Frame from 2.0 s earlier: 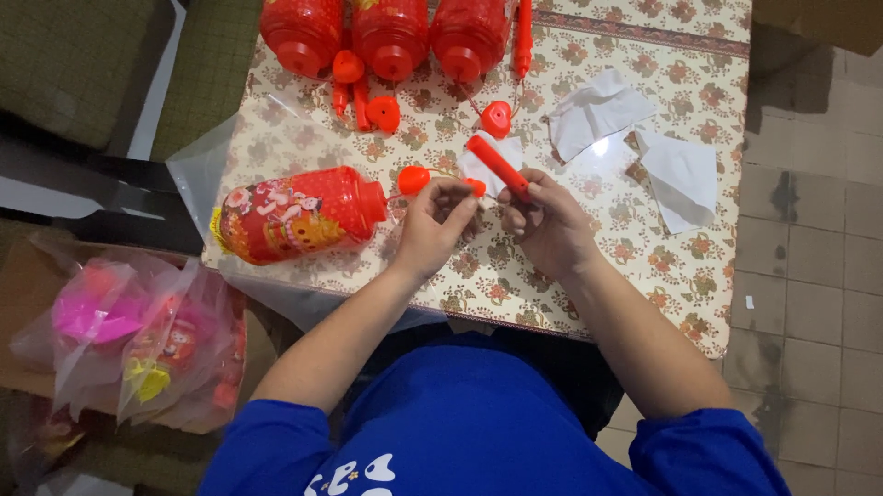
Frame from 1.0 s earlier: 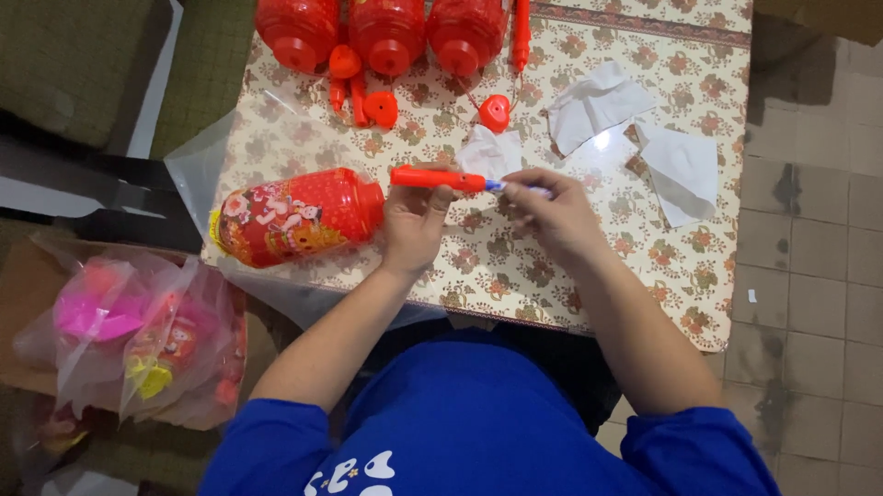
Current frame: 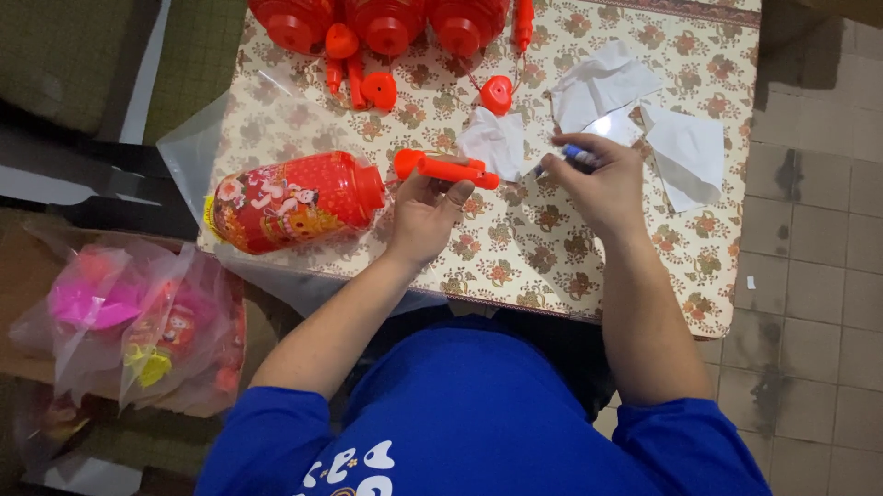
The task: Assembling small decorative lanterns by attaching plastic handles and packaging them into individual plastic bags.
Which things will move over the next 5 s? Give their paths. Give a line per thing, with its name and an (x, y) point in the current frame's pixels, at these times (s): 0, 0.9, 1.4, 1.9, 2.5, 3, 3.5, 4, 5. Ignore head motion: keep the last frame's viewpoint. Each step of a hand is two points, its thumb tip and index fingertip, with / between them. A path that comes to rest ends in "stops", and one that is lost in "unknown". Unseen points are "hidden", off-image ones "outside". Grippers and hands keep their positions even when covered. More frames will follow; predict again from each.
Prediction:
red plastic handle tube: (448, 171) (451, 173) (449, 172) (449, 173) (515, 191) (501, 185) (486, 196) stops
small red handle end cap: (487, 180) (477, 169) (475, 169) (476, 170) (470, 165) (469, 184) (472, 189) (460, 179) hidden
left hand: (472, 181)/(463, 161) (471, 182)/(452, 159) (468, 181)/(452, 159) (461, 183)/(452, 159) (460, 192)/(487, 167) (476, 192)/(472, 175) (464, 183)/(463, 175) (457, 175)/(469, 166) (469, 174)/(469, 170)
right hand: (532, 162)/(545, 144) (566, 172)/(570, 160) (565, 169)/(573, 158) (568, 165)/(578, 151) (521, 164)/(496, 184) (499, 186)/(494, 199) (484, 203)/(483, 200) (480, 204)/(480, 183) (483, 207)/(479, 179)

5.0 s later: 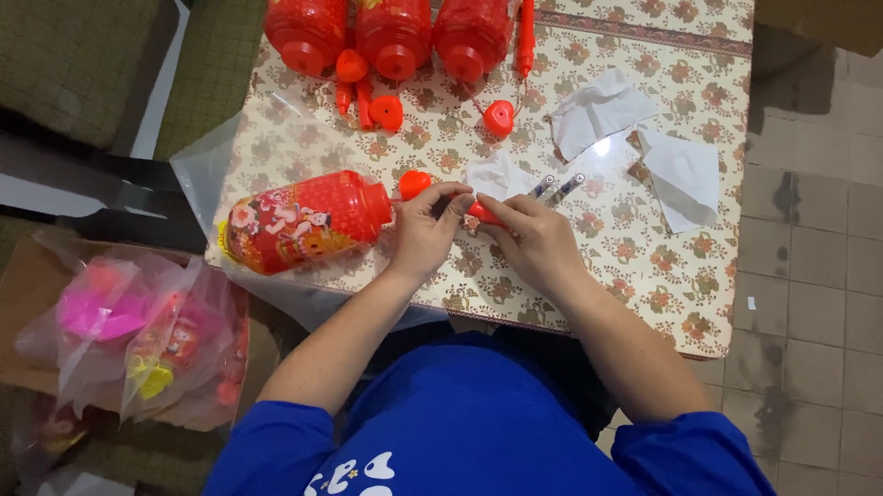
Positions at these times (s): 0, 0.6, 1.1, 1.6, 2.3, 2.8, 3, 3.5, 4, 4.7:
right hand: (485, 224)/(482, 198) (486, 217)/(485, 196) (485, 229)/(497, 209) (490, 212)/(495, 217) (483, 218)/(489, 210) (481, 224)/(493, 215) (477, 229)/(495, 204) (483, 220)/(492, 215) (480, 224)/(490, 216) (482, 219)/(475, 230)

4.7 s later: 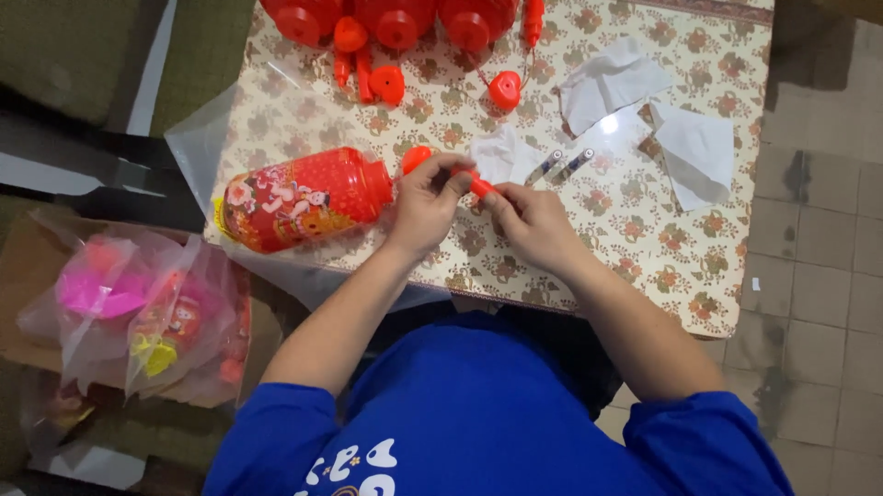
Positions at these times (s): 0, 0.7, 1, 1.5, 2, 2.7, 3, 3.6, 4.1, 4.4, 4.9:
red plastic handle tube: (486, 192) (465, 200) (471, 181) (473, 178) (472, 180) (505, 224) (485, 203) (475, 182) (464, 179) (476, 195) (498, 225)
small red handle end cap: hidden hidden hidden hidden hidden (469, 182) (450, 161) (443, 157) (446, 171) (456, 171) (476, 171)
small crumpled white tissue: (499, 154) (486, 161) (487, 174) (487, 176) (488, 185) (484, 216) (478, 213) (503, 196) (483, 192) (485, 196) (485, 200)
left hand: (473, 172)/(473, 159) (429, 154)/(444, 146) (451, 159)/(457, 151) (473, 175)/(484, 165) (476, 180)/(476, 158) (473, 186)/(479, 152) (451, 164)/(449, 137) (444, 158)/(435, 137) (478, 178)/(456, 157) (475, 176)/(477, 158) (465, 184)/(471, 134)
right hand: (487, 195)/(479, 207) (494, 184)/(494, 178) (498, 184)/(482, 179) (480, 184)/(488, 199) (490, 190)/(484, 207) (489, 188)/(489, 226) (487, 196)/(485, 230) (497, 202)/(482, 199) (482, 208)/(479, 188) (485, 190)/(480, 206) (478, 180)/(484, 226)

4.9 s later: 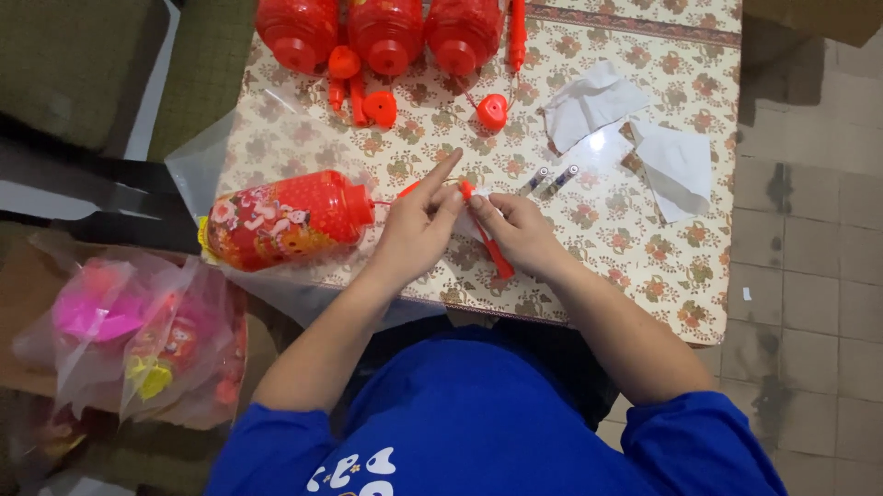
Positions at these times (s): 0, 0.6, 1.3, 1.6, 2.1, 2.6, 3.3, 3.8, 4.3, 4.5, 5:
red printed lantern with yellow tassel: (286, 220) (286, 220) (286, 220) (286, 220) (305, 219) (323, 226) (310, 257) (325, 228) (361, 209) (402, 243) (417, 275)
red plastic handle tube: (487, 237) (468, 219) (461, 207) (464, 195) (463, 186) (445, 270) stops
red heart-shaped lantern top on a wire: (408, 190) (420, 180) (410, 172) (407, 181) (404, 179) (423, 195) hidden hidden hidden hidden hidden
small red handle end cap: (465, 187) (463, 171) (455, 163) (444, 169) (448, 169) hidden hidden hidden hidden hidden hidden
small crumpled white tissue: (475, 215) (452, 208) (453, 210) (476, 212) (479, 190) (472, 161) (358, 204) (415, 194) (435, 192) (450, 189) (412, 234)
left hand: (455, 200)/(458, 153) (482, 254)/(481, 248) (479, 244)/(474, 249) (420, 221)/(418, 212) (287, 272)/(252, 177) (314, 276)/(269, 189) (333, 272)/(302, 222) (389, 286)/(322, 186) (428, 237)/(383, 178) (434, 235)/(377, 170) (380, 212)/(376, 165)
right hand: (467, 196)/(474, 240) (458, 174)/(446, 213) (454, 199)/(453, 228) (471, 186)/(465, 224) (478, 202)/(475, 202) (473, 177)/(459, 154) (361, 280)/(335, 198) (375, 262)/(394, 156) (409, 285)/(428, 160) (493, 307)/(432, 173) (460, 336)/(381, 243)

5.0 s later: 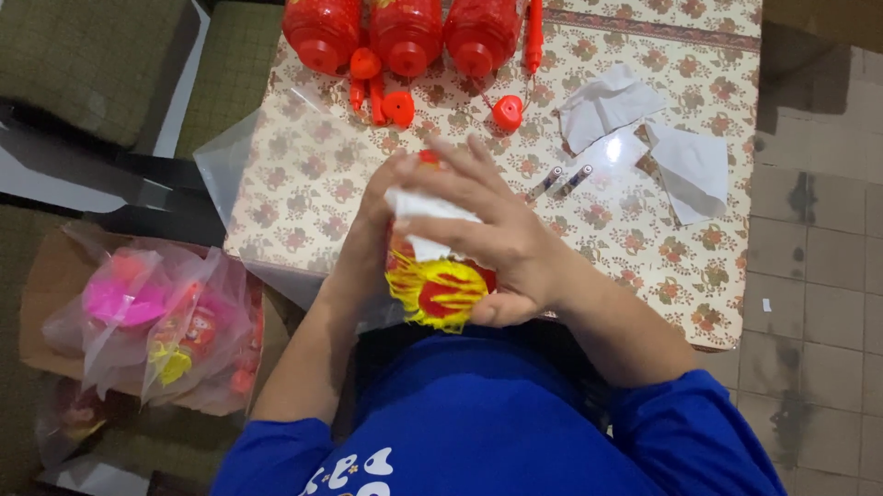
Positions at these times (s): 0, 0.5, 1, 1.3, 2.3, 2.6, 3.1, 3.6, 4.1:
red printed lantern with yellow tassel: (436, 248) (368, 161) (342, 177) (343, 188) (360, 203) (362, 199) (360, 200) (378, 220) (392, 232)
small crumpled white tissue: (429, 220) (441, 156) (411, 164) (402, 177) (397, 155) (429, 147) (431, 157) (434, 165) (435, 184)
left hand: (398, 203)/(395, 158) (377, 202)/(367, 148) (367, 209)/(356, 148) (359, 232)/(351, 175) (383, 244)/(368, 203) (341, 234)/(360, 188) (360, 232)/(365, 186) (389, 243)/(365, 178) (408, 276)/(401, 207)
right hand: (473, 318)/(399, 229) (416, 243)/(418, 138) (402, 233)/(391, 158) (404, 246)/(381, 177) (401, 166)/(398, 136) (428, 179)/(450, 198) (440, 177)/(429, 216) (433, 253)/(421, 153) (445, 257)/(413, 171)

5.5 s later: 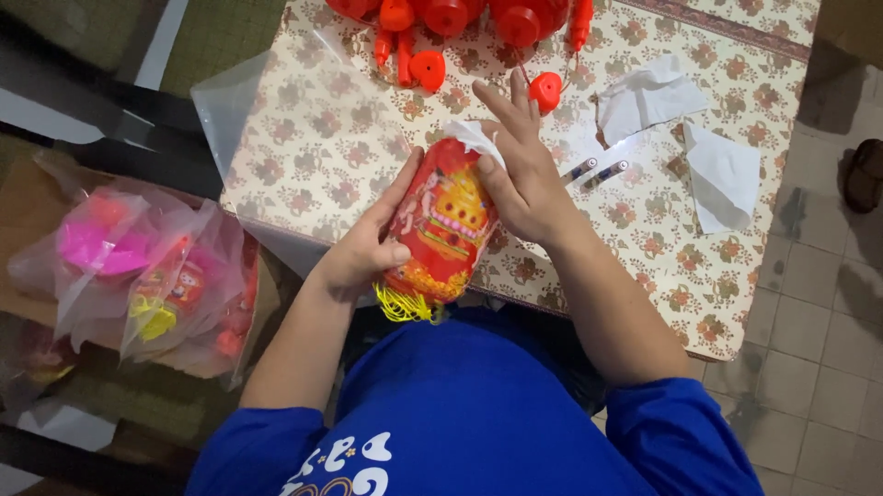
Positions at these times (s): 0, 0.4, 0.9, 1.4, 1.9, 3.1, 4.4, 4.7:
red printed lantern with yellow tassel: (443, 220) (442, 221) (428, 167) (429, 165) (414, 149) (414, 153) (419, 144) (421, 134)
red heart-shaped lantern top on a wire: hidden hidden hidden hidden hidden (374, 98) (315, 187) (318, 186)
small crumpled white tissue: (473, 139) (467, 137) (410, 213) (470, 129) (435, 201) (462, 149) (509, 126) (520, 129)
left hand: (407, 250)/(422, 152) (413, 253)/(425, 155) (375, 211)/(438, 149) (399, 204)/(413, 133) (382, 174)/(417, 138) (445, 204)/(405, 123) (393, 189)/(391, 131) (386, 176)/(395, 126)
right hand: (478, 158)/(458, 114) (483, 152)/(458, 139) (430, 259)/(393, 200) (468, 180)/(475, 103) (448, 247)/(426, 187) (453, 220)/(457, 126) (508, 174)/(520, 113) (498, 165)/(526, 105)

